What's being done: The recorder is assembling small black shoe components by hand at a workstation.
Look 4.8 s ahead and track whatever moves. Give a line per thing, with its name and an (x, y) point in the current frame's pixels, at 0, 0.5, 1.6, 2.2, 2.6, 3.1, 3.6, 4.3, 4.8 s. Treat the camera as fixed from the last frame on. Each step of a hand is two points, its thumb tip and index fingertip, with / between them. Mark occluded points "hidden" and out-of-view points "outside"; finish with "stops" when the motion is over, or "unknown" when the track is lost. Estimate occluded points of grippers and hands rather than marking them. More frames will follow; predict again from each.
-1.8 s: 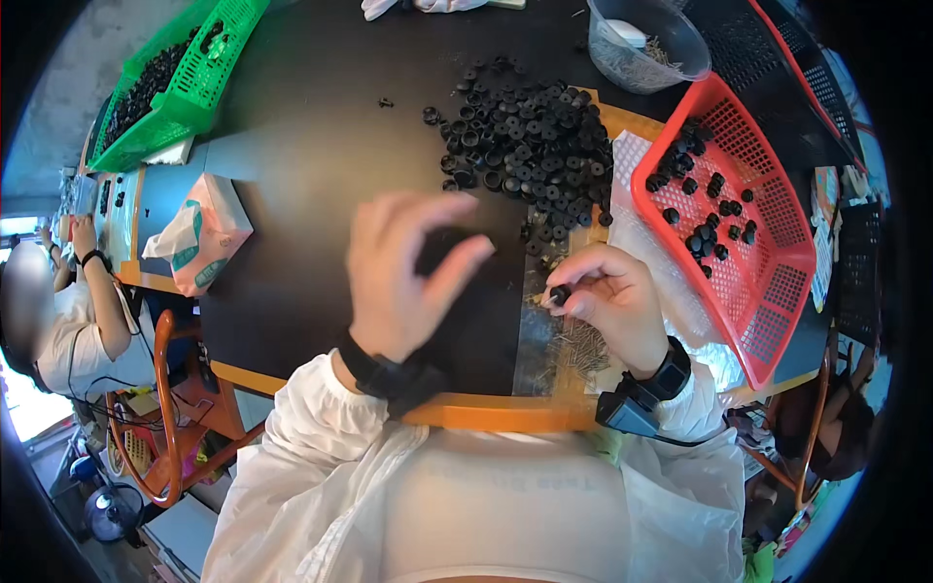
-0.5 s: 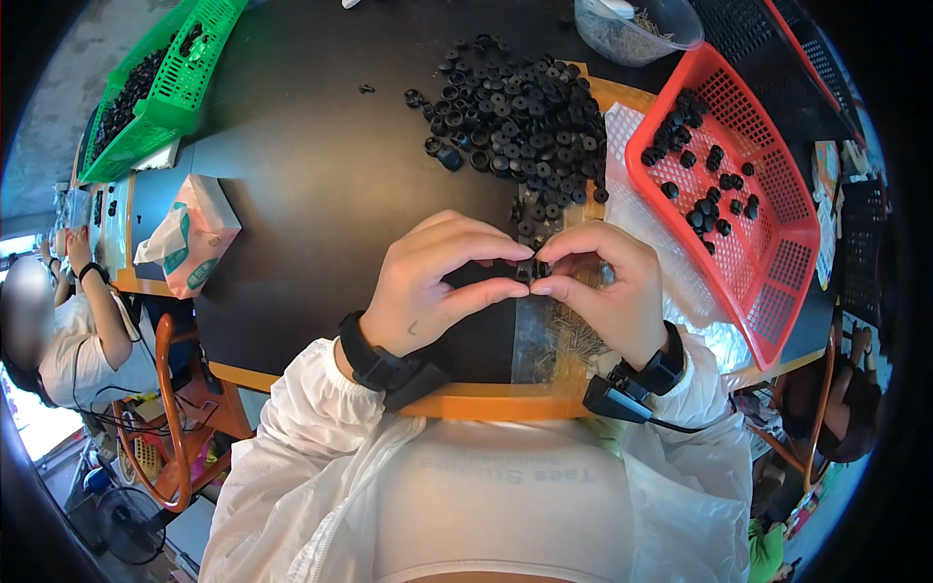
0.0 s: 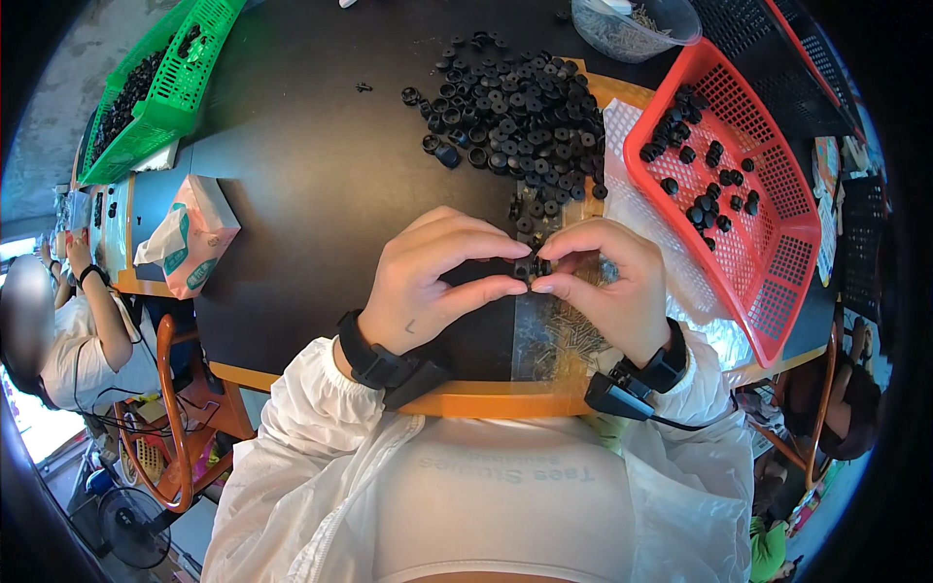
black plastic cap: (542, 267) (544, 272) (534, 304) (541, 317) hidden hidden hidden hidden hidden
black plastic ring base: (522, 268) (523, 272) (527, 304) (534, 317) hidden hidden hidden hidden hidden
black plastic cap: hidden hidden hidden hidden hidden (525, 226) (531, 239) (547, 240) (541, 261)
thin metal pin: hidden hidden hidden hidden hidden hidden hidden (547, 288) (532, 263)
left hand: (515, 293)/(515, 249) (514, 290)/(516, 250) (516, 318)/(536, 283) (522, 335)/(538, 297) (511, 331)/(546, 314) (536, 340)/(543, 319) (533, 332)/(536, 316) (533, 299)/(533, 284) (515, 274)/(517, 261)
right hand: (540, 283)/(548, 251) (541, 287)/(547, 259) (534, 333)/(529, 232) (535, 348)/(535, 258) (528, 346)/(534, 285) (696, 198)/(717, 160) (555, 246)/(533, 219) (552, 253)/(554, 225) (546, 275)/(545, 243)

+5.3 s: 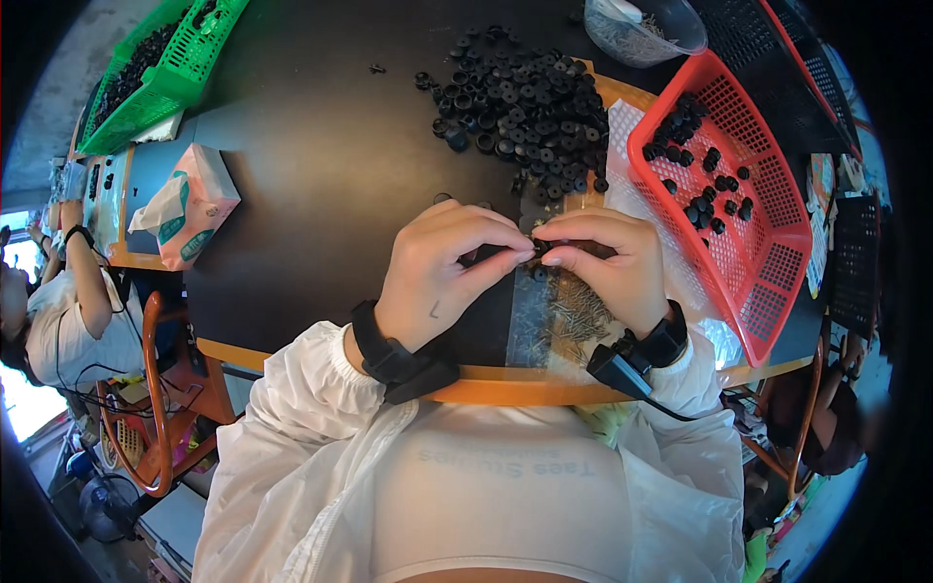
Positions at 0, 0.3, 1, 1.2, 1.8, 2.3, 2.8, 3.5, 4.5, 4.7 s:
black plastic cap: (541, 248) (536, 249) (542, 241) (537, 241) (537, 243) (537, 240) (538, 245) (540, 252) (540, 279) (541, 297)
black plastic ring base: hidden (455, 142) (457, 144) (452, 140) (501, 236) (514, 239) (516, 238) (518, 251) (527, 278) (527, 293)
left hand: (516, 258)/(522, 244) (508, 254)/(516, 242) (444, 158)/(457, 126) (446, 160)/(450, 130) (497, 253)/(503, 213) (504, 258)/(511, 217) (505, 257)/(512, 216) (509, 260)/(515, 235) (527, 307)/(538, 265) (530, 323)/(541, 280)
right hand: (548, 264)/(542, 231) (544, 259)/(538, 231) (541, 257)/(543, 226) (533, 257)/(536, 228) (525, 266)/(541, 232) (527, 257)/(543, 228) unknown

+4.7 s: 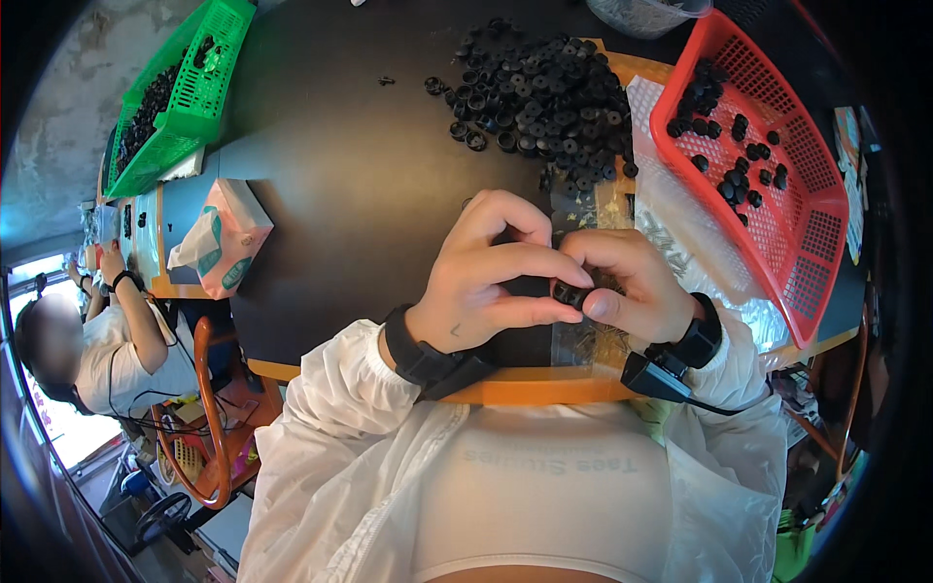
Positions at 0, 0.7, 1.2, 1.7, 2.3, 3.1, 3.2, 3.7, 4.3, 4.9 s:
black plastic cap: (576, 297) (588, 331) (705, 157) hidden hidden hidden hidden hidden hidden hidden
black plastic ring base: (563, 293) (587, 337) (705, 161) hidden hidden hidden hidden hidden hidden hidden
round black plastic piece: (472, 208) (472, 208) (473, 206) (511, 224) hidden hidden hidden hidden hidden hidden
small black washer: (513, 210) (513, 210) (513, 210) (518, 228) hidden hidden hidden hidden hidden hidden
left hand: (568, 323)/(576, 278) (570, 368)/(599, 279) (469, 221)/(468, 183) (499, 241)/(503, 215) (483, 231)/(506, 212) (542, 303)/(554, 296) (544, 308)/(555, 301) (580, 302)/(594, 292) (563, 277)/(568, 264) (559, 273)/(560, 260)
right hand: (572, 325)/(565, 290) (568, 363)/(591, 334) (713, 171)/(716, 115) (587, 221)/(579, 194) (625, 214)/(627, 180) (637, 210)/(637, 179) (631, 213)/(629, 180) (653, 219)/(638, 187) (605, 265)/(613, 236) (595, 276)/(593, 250)

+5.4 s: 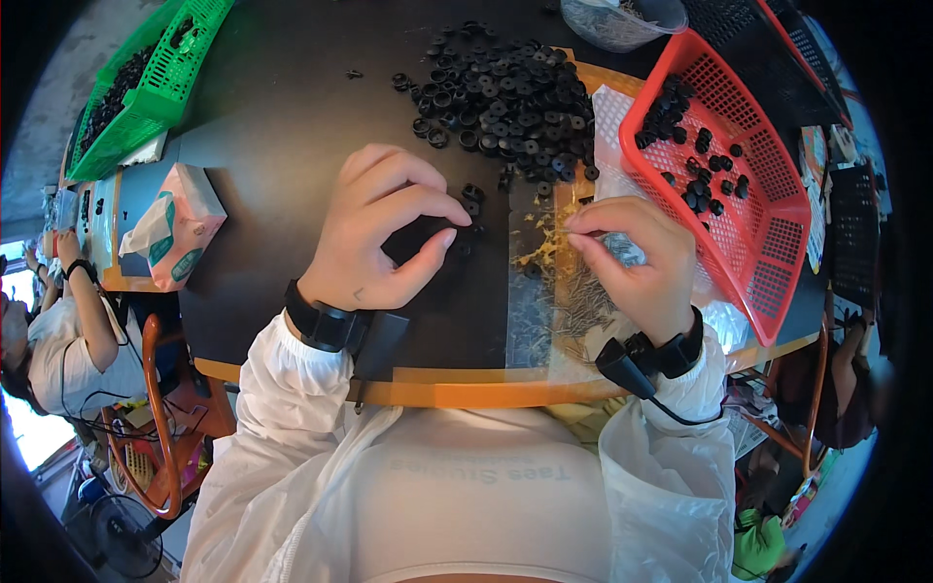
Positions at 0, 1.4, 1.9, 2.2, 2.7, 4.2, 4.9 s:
small black washer: (462, 249) (511, 244) (468, 294) (488, 285) (510, 275) hidden hidden
thin metal pin: (563, 232) (522, 249) (536, 236) (523, 257) (516, 273) (531, 242) hidden
black plastic cap: hidden hidden hidden hidden hidden (545, 243) (521, 263)
left hand: (449, 240)/(457, 213) (499, 262)/(498, 233) (460, 299)/(475, 258) (466, 297)/(482, 270) (492, 284)/(503, 263) (456, 213)/(472, 183) (506, 295)/(501, 242)
right hand: (576, 241)/(581, 226) (542, 256)/(546, 244) (555, 242)/(555, 229) (545, 264)/(547, 252) (534, 283)/(540, 275) (543, 265)/(545, 228) (525, 278)/(528, 249)

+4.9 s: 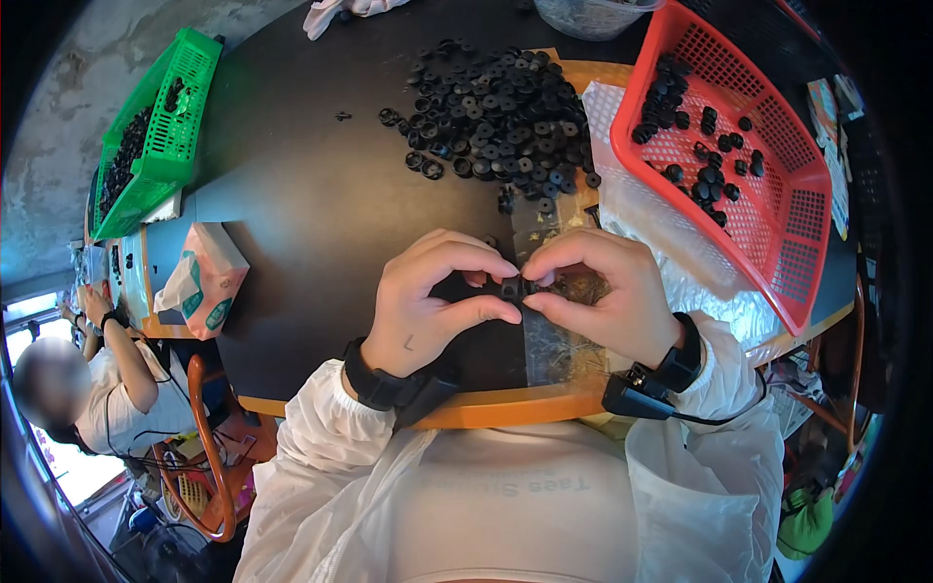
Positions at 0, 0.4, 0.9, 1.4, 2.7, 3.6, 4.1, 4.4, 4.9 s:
black plastic cap: (529, 287) (531, 288) (533, 297) (534, 298) (541, 326) (597, 295) (631, 273) hidden hidden
black plastic ring base: (512, 289) (513, 288) (516, 295) (518, 297) (527, 324) (590, 296) (629, 277) hidden hidden
left hand: (518, 320)/(507, 269) (516, 316)/(505, 267) (520, 322)/(505, 273) (527, 327)/(511, 278) (538, 354)/(528, 302) (555, 375)/(569, 342) (506, 346)/(500, 296) (456, 274)/(453, 256) (546, 307)/(555, 288)
right hand: (535, 301)/(534, 273) (537, 304)/(536, 274) (537, 303)/(538, 279) (535, 308)/(543, 285) (535, 348)/(535, 313) (569, 382)/(560, 359) (617, 299)/(619, 262) (643, 234)/(619, 190) (566, 226)/(558, 206)

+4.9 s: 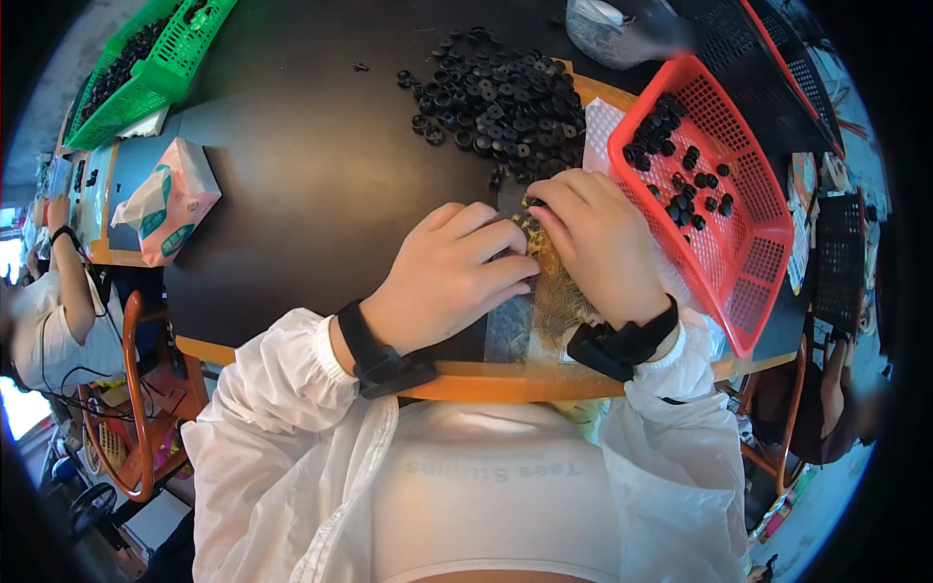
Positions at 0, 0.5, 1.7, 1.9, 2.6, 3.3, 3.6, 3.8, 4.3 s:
black plastic cap: (534, 204) (567, 237) (569, 267) (581, 251) (571, 245) stops
black plastic ring base: hidden hidden hidden hidden hidden hidden hidden (482, 159) (534, 235)
left hand: (514, 289)/(528, 271) (520, 268)/(525, 255) (532, 264)/(555, 258) (498, 205)/(503, 169) (479, 184)/(483, 165) (472, 178)/(488, 152) (472, 173)/(494, 145) (470, 173)/(487, 147) (514, 249)/(532, 213)
right hand: (547, 217)/(544, 197) (570, 247)/(560, 221) (562, 274)/(563, 241) (570, 265)/(572, 235) (566, 256)/(570, 228) (570, 254)/(574, 223) (569, 255)/(574, 227) (568, 252)/(572, 224) (559, 256)/(568, 225)

